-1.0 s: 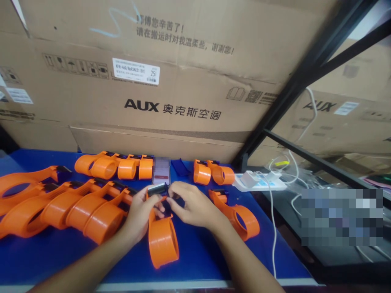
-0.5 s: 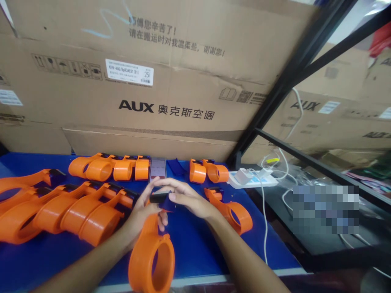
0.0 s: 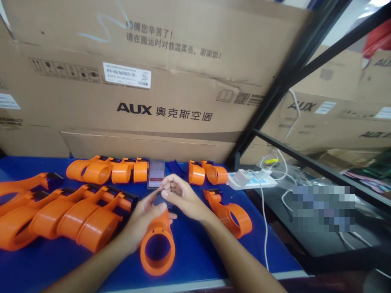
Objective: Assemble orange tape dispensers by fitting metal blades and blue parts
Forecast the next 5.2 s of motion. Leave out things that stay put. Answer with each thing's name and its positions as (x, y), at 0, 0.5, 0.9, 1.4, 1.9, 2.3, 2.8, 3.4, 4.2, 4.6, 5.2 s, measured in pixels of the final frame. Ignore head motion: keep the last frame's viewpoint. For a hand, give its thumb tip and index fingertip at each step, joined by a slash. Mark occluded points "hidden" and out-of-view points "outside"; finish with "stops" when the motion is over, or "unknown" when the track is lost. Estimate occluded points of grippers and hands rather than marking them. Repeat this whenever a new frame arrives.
orange tape dispenser: (158, 238) (158, 236) (155, 229) (156, 229) (155, 220) (157, 224) (158, 221) (164, 211) (168, 205) (167, 207) (151, 191)
translucent blue plastic cover: (175, 168) (175, 168) (175, 168) (176, 165) (168, 176) (163, 182) (160, 186) (167, 187) (169, 188) (172, 192) (168, 195)
left hand: (167, 202)/(166, 186) (166, 197)/(166, 188) (157, 191)/(164, 192) (158, 191)/(164, 190) (147, 194)/(154, 183) (150, 197)/(160, 187) (152, 192)/(159, 183) (153, 192)/(152, 184) (152, 190)/(148, 182) (154, 198)/(145, 178) (157, 194)/(146, 183)
right hand: (162, 192)/(164, 185) (163, 183)/(164, 188) (173, 181)/(171, 170) (178, 177)/(172, 170) (186, 172)/(187, 171) (173, 193)/(160, 179) (165, 199)/(156, 175) (172, 190)/(163, 180) (170, 190)/(162, 181) (170, 204)/(163, 182) (165, 207)/(158, 184)

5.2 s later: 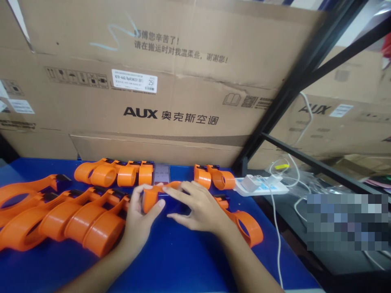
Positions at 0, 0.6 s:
left hand: (162, 199)/(151, 187) (154, 196)/(151, 181)
right hand: (171, 213)/(163, 189) (172, 209)/(170, 180)

